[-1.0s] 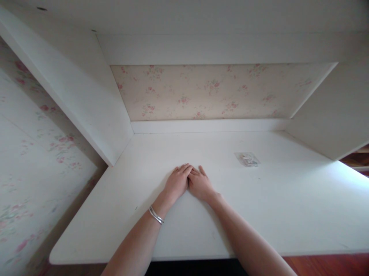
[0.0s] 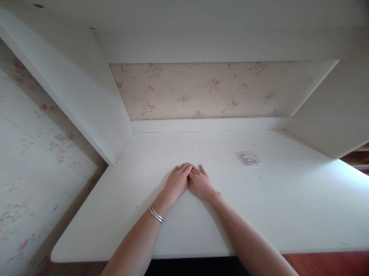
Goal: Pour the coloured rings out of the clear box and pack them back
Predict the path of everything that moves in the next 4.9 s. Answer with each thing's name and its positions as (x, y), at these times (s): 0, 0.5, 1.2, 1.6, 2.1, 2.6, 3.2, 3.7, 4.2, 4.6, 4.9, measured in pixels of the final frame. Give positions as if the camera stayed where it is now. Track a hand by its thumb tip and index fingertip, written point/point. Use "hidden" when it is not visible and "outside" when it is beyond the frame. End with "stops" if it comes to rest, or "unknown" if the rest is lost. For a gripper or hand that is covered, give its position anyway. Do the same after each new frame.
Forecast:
clear plastic box: (248, 159) (248, 159) (248, 159) (248, 159) (248, 159) (248, 159) (212, 157) (190, 167) (189, 166) (167, 145) (159, 146)
clear plastic box lid: (248, 156) (248, 156) (248, 156) (248, 156) (248, 156) (248, 156) (211, 155) (191, 165) (210, 154) (207, 156) (207, 157)
bunch of small coloured rings: hidden hidden hidden hidden hidden hidden hidden hidden (187, 166) (165, 146) (162, 147)
left hand: (187, 174)/(194, 166) (187, 174)/(194, 166) (187, 174)/(194, 166) (187, 174)/(193, 166) (187, 174)/(193, 166) (188, 174)/(192, 164) (196, 178)/(192, 161) (195, 174)/(187, 157) (197, 172)/(185, 156) (167, 152)/(163, 136) (152, 148)/(162, 140)

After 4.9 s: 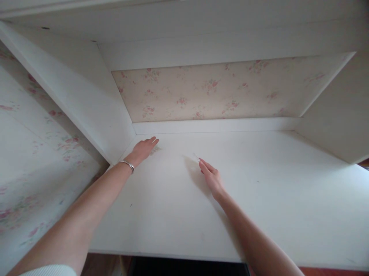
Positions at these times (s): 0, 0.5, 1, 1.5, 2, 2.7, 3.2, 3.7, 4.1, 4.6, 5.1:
clear plastic box: (154, 148) (153, 147) (172, 164) (173, 174) (180, 177) (181, 177) (180, 175) (181, 178) (181, 179) (183, 172) (185, 171)
clear plastic box lid: (197, 159) (193, 163) (178, 165) (176, 168) (181, 173) (181, 172) (180, 171) (180, 171) (182, 173) (183, 167) (184, 166)
bunch of small coloured rings: (158, 148) (154, 149) (150, 150) stops
left hand: (149, 150)/(158, 141) (160, 154)/(152, 137) (182, 175)/(173, 155) (174, 165)/(175, 159) (179, 171)/(179, 162) (180, 170)/(179, 161) (184, 179)/(181, 164) (183, 176)/(182, 166) (179, 170)/(183, 166) (183, 174)/(184, 167) (181, 173)/(181, 176)
right hand: (201, 163)/(199, 159) (197, 165)/(196, 159) (179, 171)/(180, 162) (183, 173)/(184, 165) (189, 168)/(189, 162) (189, 169)/(190, 162) (189, 169)/(189, 163) (189, 169)/(189, 164) (188, 170)/(189, 163) (193, 166)/(195, 160) (189, 170)/(193, 159)

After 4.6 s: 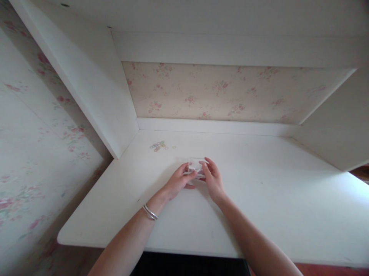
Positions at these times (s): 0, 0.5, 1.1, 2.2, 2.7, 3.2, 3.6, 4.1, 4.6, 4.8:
clear plastic box: (196, 169) (197, 168) (195, 180) (192, 166) (222, 155) (244, 160) (260, 164) stops
clear plastic box lid: (196, 165) (197, 164) (195, 176) (191, 163) (222, 152) (244, 157) (260, 161) stops
bunch of small coloured rings: (158, 146) (158, 146) (158, 146) (158, 146) (158, 146) (158, 146) (158, 146) (178, 151) (199, 156) (200, 157)
left hand: (196, 171)/(195, 165) (194, 170)/(192, 174) (192, 166)/(192, 177) (198, 171)/(197, 182) (196, 171)/(195, 183) (198, 176)/(196, 185) (190, 172)/(189, 175) (167, 141)/(159, 139) (200, 156)/(199, 152) (196, 149)/(195, 147)
right hand: (205, 164)/(205, 158) (201, 167)/(203, 158) (201, 167)/(199, 168) (202, 166)/(197, 172) (228, 154)/(225, 158) unknown

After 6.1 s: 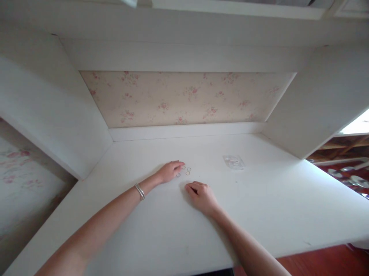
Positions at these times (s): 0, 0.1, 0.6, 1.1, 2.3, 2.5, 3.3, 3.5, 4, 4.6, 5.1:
left hand: (181, 166)/(184, 164) (174, 164)/(177, 163) (164, 182)/(169, 179) (164, 183)/(169, 180) (164, 182)/(165, 183) (162, 179)/(163, 180) (163, 186)/(165, 188) (162, 185)/(165, 185) (161, 184)/(164, 185) (160, 182)/(163, 182) (160, 181)/(163, 181)
right hand: (188, 186)/(187, 193) (189, 183)/(186, 187) (171, 178)/(169, 172) (181, 179)/(176, 177) (172, 185)/(171, 179) (171, 187)/(168, 180) (174, 182)/(173, 182) (174, 183)/(174, 182) (174, 184)/(173, 185) (167, 189)/(166, 190) (166, 191)/(164, 192)

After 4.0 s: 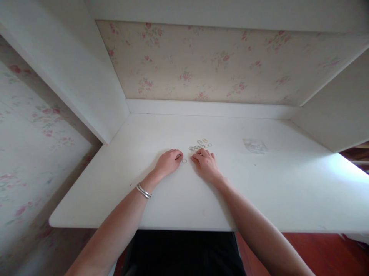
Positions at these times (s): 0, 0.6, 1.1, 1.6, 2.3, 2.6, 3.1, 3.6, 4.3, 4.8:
left hand: (181, 156)/(183, 158) (180, 154)/(182, 155) (180, 154)/(183, 154) (181, 155)/(184, 156) (197, 155)/(198, 154) (198, 154)/(197, 157) (186, 160)/(186, 162) (185, 164)/(187, 165) (186, 163)/(188, 164) (181, 152)/(182, 154)
right hand: (194, 158)/(192, 159) (187, 162)/(185, 162) (186, 163)/(184, 164) (187, 162)/(185, 164) (215, 144)/(211, 146) (213, 146)/(209, 147) (204, 156)/(201, 157) (203, 156)/(200, 156) (202, 155)/(199, 156) (189, 162)/(185, 163)

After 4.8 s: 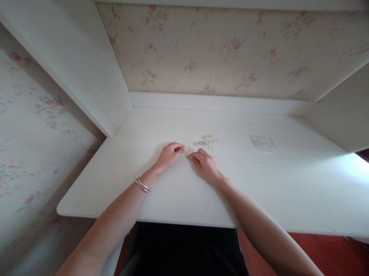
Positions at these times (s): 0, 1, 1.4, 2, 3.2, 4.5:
left hand: (185, 148)/(186, 149) (187, 152)/(189, 154) (187, 152)/(189, 154) (185, 149)/(187, 151) (206, 148)/(205, 150) (191, 156)/(191, 158)
right hand: (193, 158)/(189, 159) (208, 150)/(205, 150) (209, 150)/(206, 152) (193, 157)/(190, 159) (222, 143)/(218, 143) (218, 146)/(214, 146)

